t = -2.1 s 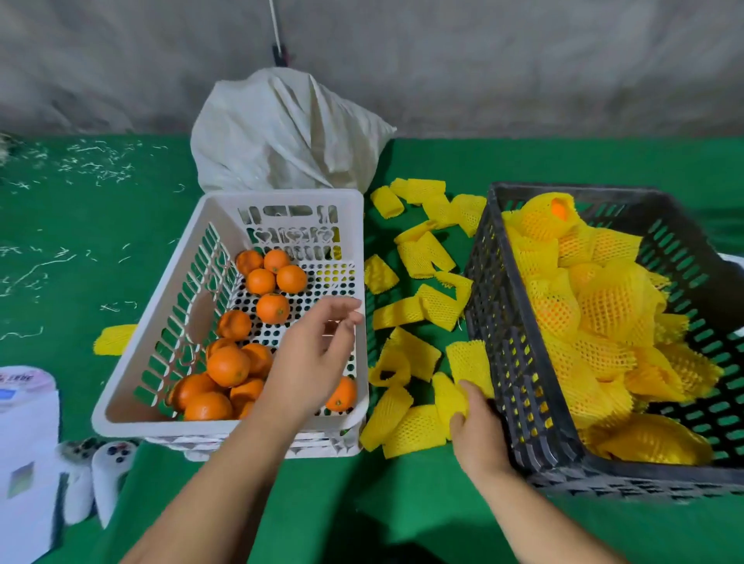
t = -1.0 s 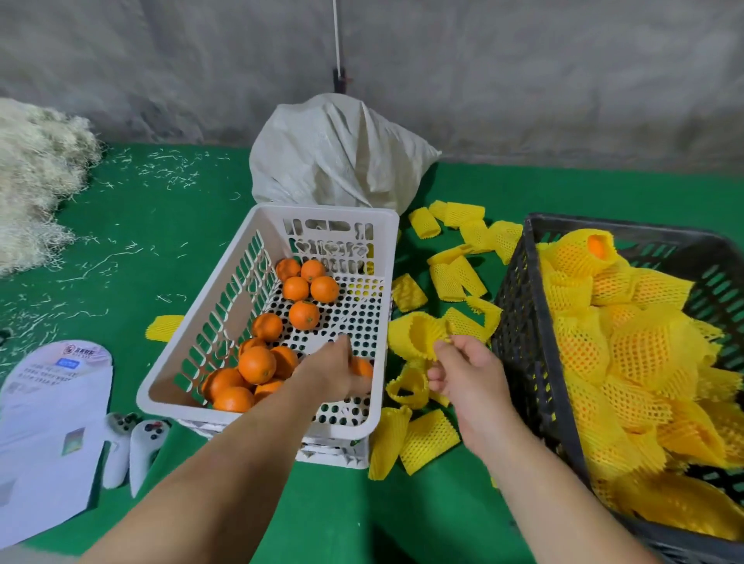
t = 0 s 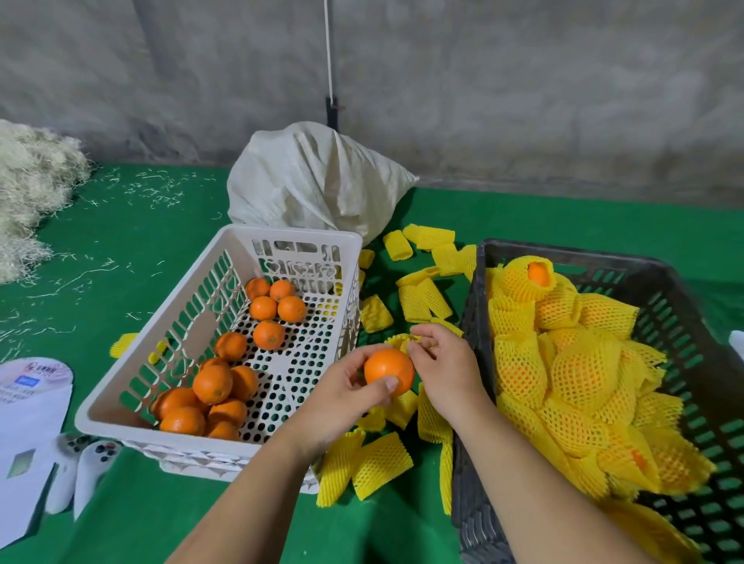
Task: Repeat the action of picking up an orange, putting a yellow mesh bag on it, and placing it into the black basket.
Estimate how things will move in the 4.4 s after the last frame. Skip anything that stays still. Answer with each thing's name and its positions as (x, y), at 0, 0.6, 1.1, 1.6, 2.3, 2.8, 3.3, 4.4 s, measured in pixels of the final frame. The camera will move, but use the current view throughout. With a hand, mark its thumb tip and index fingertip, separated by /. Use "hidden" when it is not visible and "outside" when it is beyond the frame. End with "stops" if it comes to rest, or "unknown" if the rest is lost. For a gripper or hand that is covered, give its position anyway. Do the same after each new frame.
orange: (388, 371) (362, 355) (372, 347) (362, 345) (362, 342) (381, 350) (506, 305) (616, 324)
yellow mesh sleeve: (403, 344) (387, 327) (374, 318) (361, 323) (365, 327) (382, 342) (505, 300) (609, 319)
left hand: (398, 375)/(396, 345) (383, 353)/(361, 329) (381, 356)/(367, 330) (381, 352)/(352, 324) (375, 359)/(360, 325) (377, 377)/(364, 320) (371, 368)/(358, 320) (313, 349)/(326, 336)
right hand: (412, 340)/(408, 331) (391, 352)/(385, 333) (404, 337)/(394, 325) (376, 361)/(382, 323) (386, 351)/(389, 330) (355, 367)/(393, 319) (491, 326)/(552, 274) (377, 441)/(374, 419)

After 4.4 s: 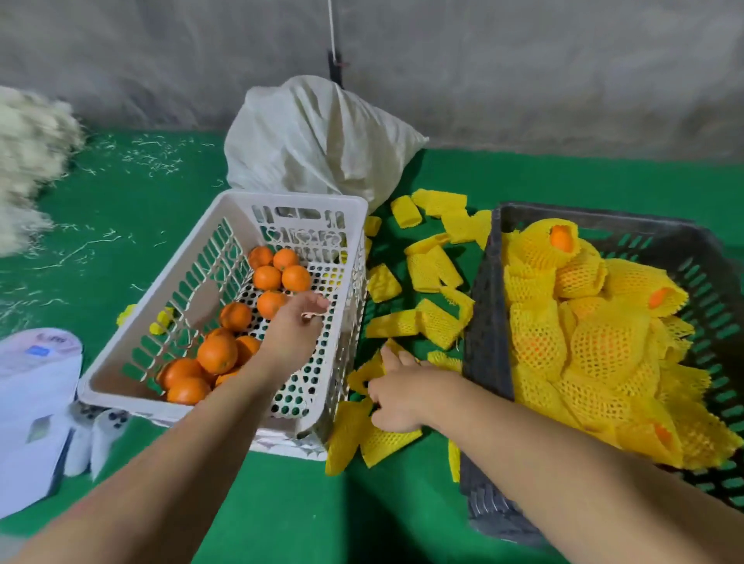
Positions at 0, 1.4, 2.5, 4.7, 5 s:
orange: (217, 354) (354, 308) (361, 318) (311, 247) (331, 239)
yellow mesh sleeve: (367, 374) (398, 306) (385, 294) (350, 202) (363, 191)
left hand: (315, 321)/(328, 307) (379, 307)/(361, 290) (380, 317)/(366, 292) (373, 286)/(320, 206) (396, 269)/(327, 210)
right hand: (383, 413)/(380, 391) (396, 312)/(403, 285) (394, 302)/(396, 298) (409, 263)/(391, 243) (421, 253)/(407, 227)

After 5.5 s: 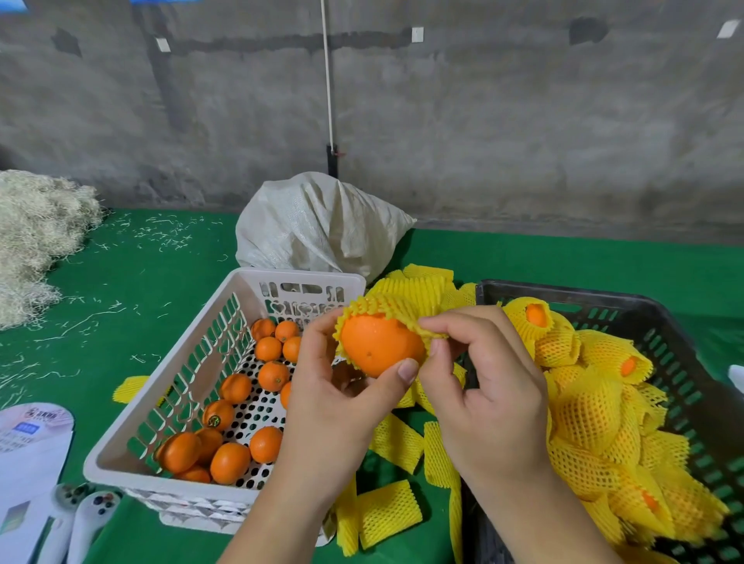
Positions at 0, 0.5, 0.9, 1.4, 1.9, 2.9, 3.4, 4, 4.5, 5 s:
orange: (381, 341) (377, 338) (374, 343) (372, 342) (358, 345) hidden hidden outside stops
yellow mesh sleeve: (395, 301) (384, 307) (370, 327) (374, 329) (358, 338) hidden hidden outside stops
orange: hidden hidden hidden hidden hidden (317, 444) (313, 427) (307, 406) (307, 405) (337, 413)
yellow mesh sleeve: (387, 512) (387, 512) (387, 512) (387, 512) (387, 512) (387, 512) (387, 512) (387, 512) (374, 480) (388, 407)
left hand: (415, 364)/(358, 310) (403, 360)/(347, 297) (408, 379)/(342, 304) (399, 376)/(349, 312) (369, 375)/(330, 318) (332, 396)/(336, 352) unknown
right hand: (438, 329)/(426, 316) (443, 341)/(432, 319) (419, 355)/(418, 309) (408, 379)/(417, 349) (405, 398)/(404, 381) (548, 500)/(554, 461) (515, 491)/(551, 431) (394, 505)/(396, 448) (383, 529)/(382, 499) (377, 447)/(383, 375)

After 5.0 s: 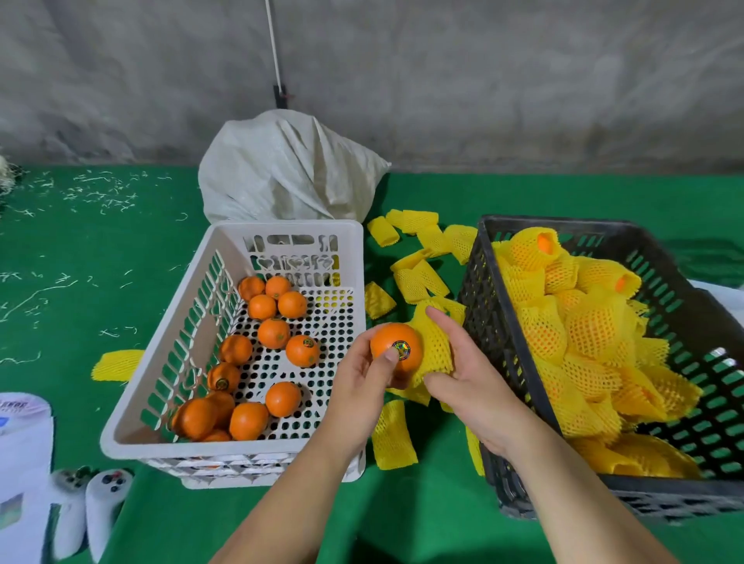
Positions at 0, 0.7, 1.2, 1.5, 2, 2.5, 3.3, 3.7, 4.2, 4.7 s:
orange: (395, 350) (396, 365) (387, 357) (381, 354) (398, 350) (381, 350) (382, 342) (388, 348) (393, 352) (400, 362)
yellow mesh sleeve: (432, 341) (425, 332) (420, 327) (414, 326) (413, 325) (393, 327) (384, 330) (392, 339) (395, 345) (402, 358)
left hand: (393, 347)/(396, 325) (408, 356)/(410, 337) (410, 359)/(390, 326) (405, 349)/(387, 322) (418, 365)/(391, 322) (409, 357)/(370, 332) (399, 356)/(368, 332) (404, 365)/(378, 322) (402, 375)/(377, 326) (420, 391)/(392, 332)
right hand: (422, 380)/(419, 312) (432, 329)/(439, 328) (424, 344)/(423, 336) (416, 355)/(413, 348) (430, 349)/(424, 332) (408, 361)/(408, 340) (413, 357)/(407, 342) (426, 363)/(418, 345) (413, 373)/(415, 340) (374, 355)/(408, 323)

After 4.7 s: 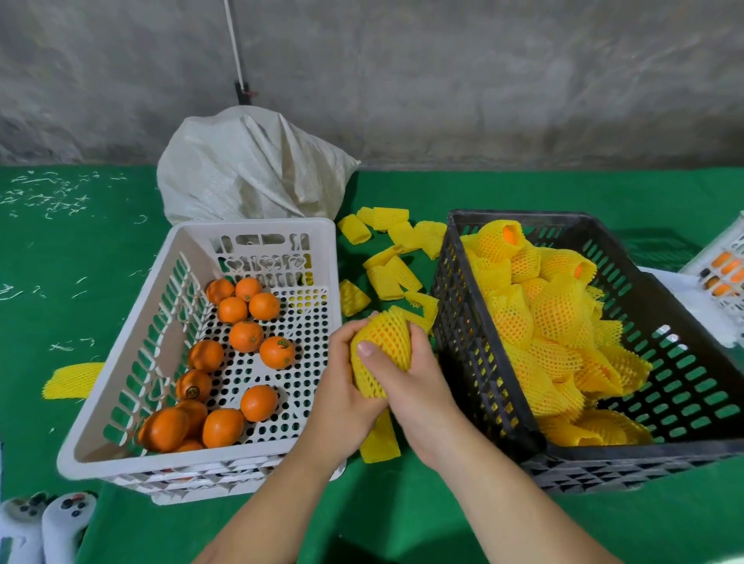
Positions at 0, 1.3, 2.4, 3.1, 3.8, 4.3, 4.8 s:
orange: (380, 355) (661, 431) stops
yellow mesh sleeve: (381, 351) (657, 429) stops
orange: (258, 402) (258, 402) (303, 355) (327, 350) (327, 352) (332, 361) (349, 361)
yellow mesh sleeve: (379, 438) (379, 438) (369, 373) (369, 365) (382, 372) (388, 361) (382, 356)
left hand: (401, 382)/(371, 325) (336, 339)/(340, 316) (314, 364)/(296, 340) (329, 336)/(335, 327) (334, 331)/(342, 337) (324, 335)/(340, 337) (347, 337)/(358, 331)
right hand: (355, 348)/(387, 316) (433, 359)/(444, 311) (380, 371)/(379, 360) (378, 342)/(375, 336) (402, 344)/(398, 339) (414, 342)/(418, 325) (377, 347)/(382, 341)

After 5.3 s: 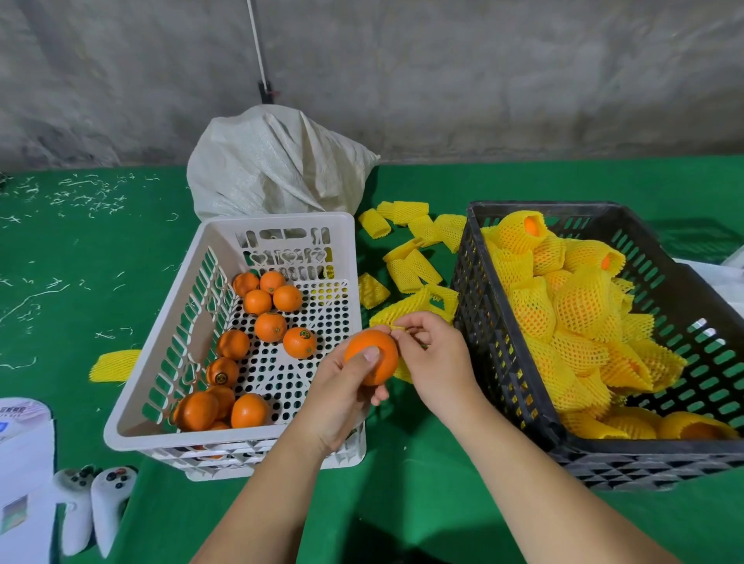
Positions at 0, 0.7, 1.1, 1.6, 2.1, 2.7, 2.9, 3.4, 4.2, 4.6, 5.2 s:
orange: (371, 357) (370, 337) (357, 332) (355, 326) (440, 319) (564, 333) stops
yellow mesh sleeve: (402, 314) (383, 310) (360, 318) (357, 318) (438, 318) (563, 332) stops
orange: (300, 342) (300, 342) (300, 342) (300, 342) (300, 342) (300, 342) (300, 342) (298, 333) (308, 303) (389, 327) (415, 347)
yellow mesh sleeve: (449, 361) (449, 361) (449, 361) (449, 361) (449, 361) (449, 361) (449, 361) (443, 358) (415, 346) (420, 342) (431, 321)
left hand: (380, 350)/(391, 333) (391, 347)/(362, 322) (368, 348)/(362, 316) (367, 343)/(354, 316) (394, 357)/(402, 327) (373, 339)/(379, 327) (342, 332)/(343, 322) (314, 364)/(317, 319) (334, 297)/(306, 288) (414, 326)/(386, 298) (433, 341)/(420, 322)
right hand: (397, 330)/(395, 326) (396, 332)/(391, 315) (373, 359)/(376, 327) (375, 352)/(387, 333) (416, 322)/(437, 302) (518, 350)/(578, 308) (481, 373)/(504, 314) (436, 400)/(437, 377) (430, 331)/(416, 310) (434, 321)/(430, 325) (432, 313)/(453, 319)

